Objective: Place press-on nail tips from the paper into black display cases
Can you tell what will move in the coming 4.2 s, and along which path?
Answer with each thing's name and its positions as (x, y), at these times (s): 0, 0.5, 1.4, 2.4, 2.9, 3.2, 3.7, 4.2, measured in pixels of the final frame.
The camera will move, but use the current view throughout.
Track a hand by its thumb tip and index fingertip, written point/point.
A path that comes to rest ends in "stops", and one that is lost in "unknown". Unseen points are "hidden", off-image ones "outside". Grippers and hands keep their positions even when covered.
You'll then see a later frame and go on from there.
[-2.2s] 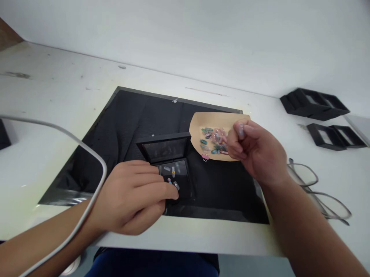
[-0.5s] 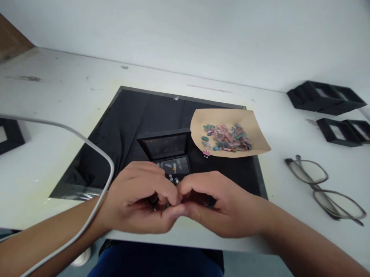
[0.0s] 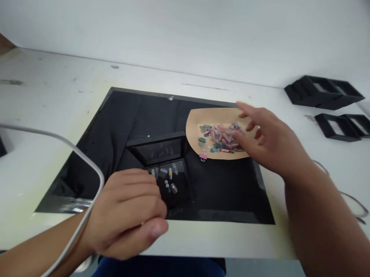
dark glittery press-on nail tip: hidden hidden hidden (220, 158) (252, 150) (220, 169) (184, 189) (185, 190)
left hand: (166, 215)/(159, 225) (154, 217)/(135, 235) (150, 227)/(143, 237) unknown
right hand: (234, 134)/(234, 107) (210, 165)/(206, 152) (217, 166)/(213, 167) (222, 160)/(223, 158) (250, 142)/(253, 156) (201, 211)/(220, 225) (185, 189)/(189, 193) (183, 188)/(188, 193)

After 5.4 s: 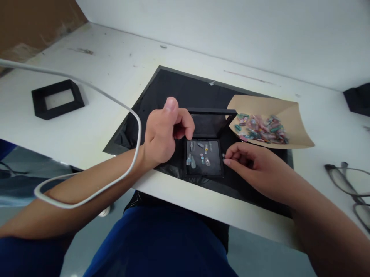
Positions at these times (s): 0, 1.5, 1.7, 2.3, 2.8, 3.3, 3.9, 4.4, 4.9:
dark glittery press-on nail tip: (224, 157) (216, 162) (214, 164) (217, 162) (218, 162) (213, 161) stops
left hand: (176, 95)/(189, 141) (186, 103)/(187, 145) (177, 110)/(181, 147) (187, 119)/(174, 146) (188, 121)/(175, 149) (183, 125)/(174, 150) (208, 113)/(204, 98) (212, 127)/(207, 123) (212, 127)/(208, 123)
right hand: (224, 160)/(227, 162) (222, 163)/(218, 166) (221, 164)/(214, 165) (226, 166)/(215, 156) (228, 166)/(217, 159) (222, 161)/(209, 161) (221, 157)/(218, 155) (195, 185)/(188, 165) (196, 185)/(188, 167)

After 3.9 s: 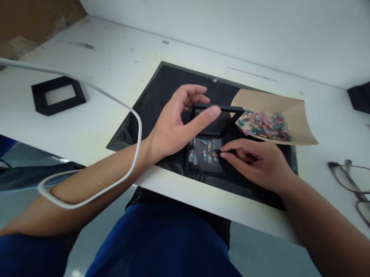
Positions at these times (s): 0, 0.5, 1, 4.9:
black hinged display case with nail tips: (208, 139) (214, 140) (215, 139) (216, 137)
left hand: (216, 108)/(211, 93) (218, 123)/(213, 120) (218, 123)/(214, 119) (211, 125)/(211, 122)
right hand: (226, 154)/(222, 152) (200, 181)/(193, 162) (201, 182)/(193, 164) (310, 201)/(322, 174)

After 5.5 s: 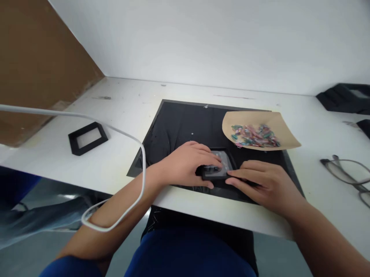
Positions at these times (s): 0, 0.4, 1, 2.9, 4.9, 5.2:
black hinged display case with nail tips: (217, 164) (218, 166) (215, 171) (92, 112) stops
empty black hinged display case: (88, 138) (88, 138) (88, 138) (117, 120) (225, 152) (222, 149)
left hand: (214, 190)/(223, 169) (217, 192)/(225, 171) (201, 165)/(216, 166) (147, 141)/(125, 91) (211, 172)/(219, 146) (225, 194)/(201, 119)
right hand: (231, 180)/(229, 176) (228, 181)/(228, 183) (234, 182)/(231, 171) (252, 178)/(247, 176) (230, 169)/(239, 134) (223, 171)/(254, 125)

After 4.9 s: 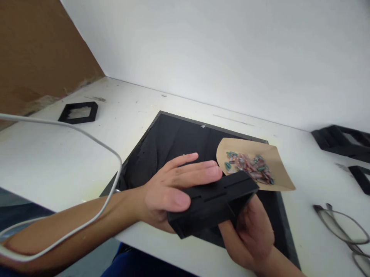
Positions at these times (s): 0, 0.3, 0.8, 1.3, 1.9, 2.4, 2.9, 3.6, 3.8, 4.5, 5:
empty black hinged display case: (213, 203) (206, 208) (200, 195) (203, 191) (203, 200) (195, 225) (208, 246) (206, 243) (206, 242) (204, 234) (204, 232)
left hand: (191, 231)/(205, 203) (206, 257)/(190, 161) (208, 217)/(209, 155) (209, 210)/(210, 166) (201, 265)/(221, 166) (201, 263)/(219, 183) outside/(219, 181) (192, 271)/(229, 178) (188, 274)/(227, 184) outside/(230, 186) outside/(233, 191)
right hand: (217, 209)/(232, 176) (209, 216)/(249, 176) (190, 237)/(206, 179) (209, 206)/(227, 160) (207, 212)/(219, 162) (208, 234)/(203, 179) (231, 247)/(206, 173) (216, 246)/(214, 170) (216, 243)/(211, 170) (221, 225)/(211, 167) (217, 219)/(207, 172)

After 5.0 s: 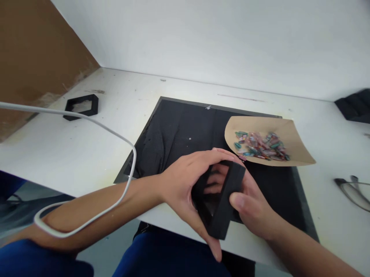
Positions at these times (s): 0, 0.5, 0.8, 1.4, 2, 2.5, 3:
empty black hinged display case: (219, 198) (203, 178) (193, 165) (191, 145) (191, 142) (189, 140) (196, 139)
right hand: (230, 192)/(216, 151) (252, 192)/(218, 143) (242, 183)/(237, 156) (210, 180)/(205, 176) (220, 178)/(210, 165) (230, 169)/(219, 163) (268, 140)/(261, 135)

